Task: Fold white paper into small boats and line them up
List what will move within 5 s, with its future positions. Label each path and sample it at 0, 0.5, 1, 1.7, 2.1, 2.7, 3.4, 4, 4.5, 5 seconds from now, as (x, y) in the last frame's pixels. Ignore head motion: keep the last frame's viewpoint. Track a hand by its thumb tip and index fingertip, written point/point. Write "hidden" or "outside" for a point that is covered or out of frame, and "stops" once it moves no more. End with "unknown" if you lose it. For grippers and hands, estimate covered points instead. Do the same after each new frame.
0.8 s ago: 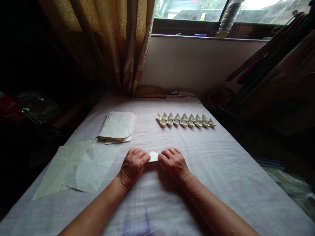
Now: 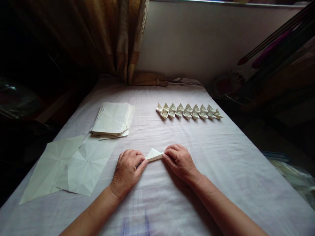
left hand: (145, 161)/(145, 163) (145, 158)/(143, 162) (145, 158)/(143, 163) (145, 158)/(146, 158) (146, 158)/(146, 159) (147, 162)/(157, 159) (144, 169)/(148, 165) (147, 172)/(149, 162) (147, 165)/(144, 167) (150, 158)/(147, 154)
right hand: (164, 155)/(164, 158) (163, 153)/(165, 157) (163, 153)/(166, 158) (164, 153)/(163, 155) (154, 156)/(161, 155) (164, 153)/(167, 154) (159, 156)/(156, 156) (155, 173)/(152, 157) (161, 169)/(162, 155) (162, 170)/(162, 155)

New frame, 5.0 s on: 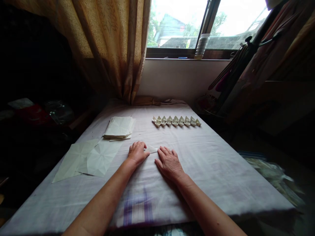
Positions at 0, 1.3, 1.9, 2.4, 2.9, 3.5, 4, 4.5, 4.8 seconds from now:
small folded white paper: (152, 150) (150, 139) (151, 140) (152, 141) (154, 138) stops
left hand: (148, 152)/(146, 149) (151, 142)/(150, 144) (151, 142)/(151, 144) (151, 143)/(151, 145) (150, 140)/(150, 140) (147, 135)/(146, 139) (147, 137)/(146, 139) (147, 138)/(148, 141) (148, 139)/(149, 142)
right hand: (156, 159)/(157, 150) (159, 139)/(158, 135) (158, 140)/(156, 139) (158, 141)/(157, 142) (160, 139)/(159, 141) (161, 139)/(159, 140) (161, 139)/(160, 141) (161, 138)/(160, 140) (162, 138)/(161, 138)

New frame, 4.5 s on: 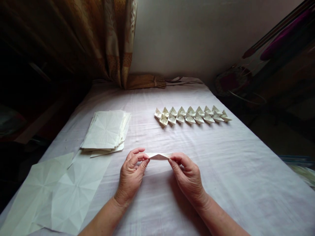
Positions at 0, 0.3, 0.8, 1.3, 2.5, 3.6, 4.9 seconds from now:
left hand: (148, 159)/(148, 161) (150, 160)/(150, 161) (150, 162)/(150, 164) (149, 160)/(147, 165) (151, 161)/(148, 149) (153, 161)/(152, 162) (148, 159)/(144, 161)
right hand: (171, 160)/(169, 162) (173, 161)/(171, 161) (172, 159)/(170, 161) (169, 160)/(169, 161) (166, 164)/(166, 172) (169, 161)/(167, 163) (167, 161)/(167, 164)

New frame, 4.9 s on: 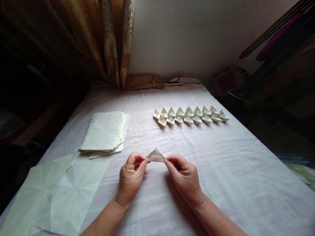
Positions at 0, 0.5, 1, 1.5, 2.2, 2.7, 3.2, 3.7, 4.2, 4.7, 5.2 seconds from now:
small folded white paper: (156, 156) (155, 156) (158, 161) (155, 168) (155, 168) (155, 168) (153, 167) (156, 167) (155, 168) (155, 167) (155, 164)
left hand: (147, 159)/(143, 161) (146, 161)/(146, 160) (147, 162)/(147, 164) (146, 164)/(147, 164) (151, 165)/(146, 166) (143, 162)/(142, 165) (143, 161)/(141, 164) (143, 162)/(141, 163) (146, 166)/(143, 166) stops
right hand: (166, 161)/(166, 164) (167, 162)/(163, 159) (169, 160)/(167, 165) (164, 162)/(163, 166) (160, 162)/(163, 166) (167, 158)/(170, 163) (156, 160)/(160, 147) (172, 159)/(167, 152) (163, 168)/(164, 164) (166, 166)/(165, 167) (167, 163)/(165, 166)

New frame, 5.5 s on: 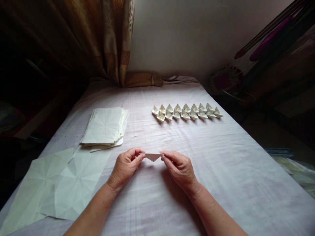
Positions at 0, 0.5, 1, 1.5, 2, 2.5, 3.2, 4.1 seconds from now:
left hand: (145, 155)/(145, 155) (145, 155)/(144, 156) (146, 156)/(145, 158) (147, 158)/(146, 157) (147, 159)/(148, 152) (143, 157)/(146, 150) (148, 156)/(151, 151) (151, 158)/(153, 156)
right hand: (164, 157)/(159, 155) (162, 156)/(159, 156) (164, 156)/(160, 156) (162, 156)/(159, 153) (162, 157)/(157, 154) (161, 156)/(157, 152) (159, 159)/(153, 154) (156, 163)/(150, 162)

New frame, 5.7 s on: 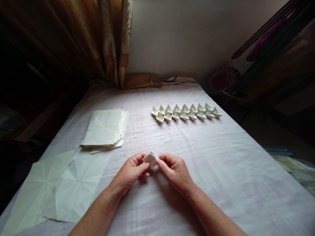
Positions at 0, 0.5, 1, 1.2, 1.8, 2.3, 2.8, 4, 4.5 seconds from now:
left hand: (154, 165)/(155, 159) (155, 165)/(154, 160) (154, 159)/(154, 162) (153, 158)/(154, 159) (156, 163)/(153, 163) (156, 165)/(153, 164) (156, 162)/(155, 167) (150, 155)/(147, 157) (148, 177)/(155, 165)
right hand: (158, 160)/(156, 165) (157, 160)/(156, 164) (157, 160)/(157, 166) (158, 160)/(156, 165) (159, 158)/(158, 164) (156, 157)/(154, 161) (155, 154)/(154, 160) (156, 158)/(154, 156) (157, 154)/(156, 158)

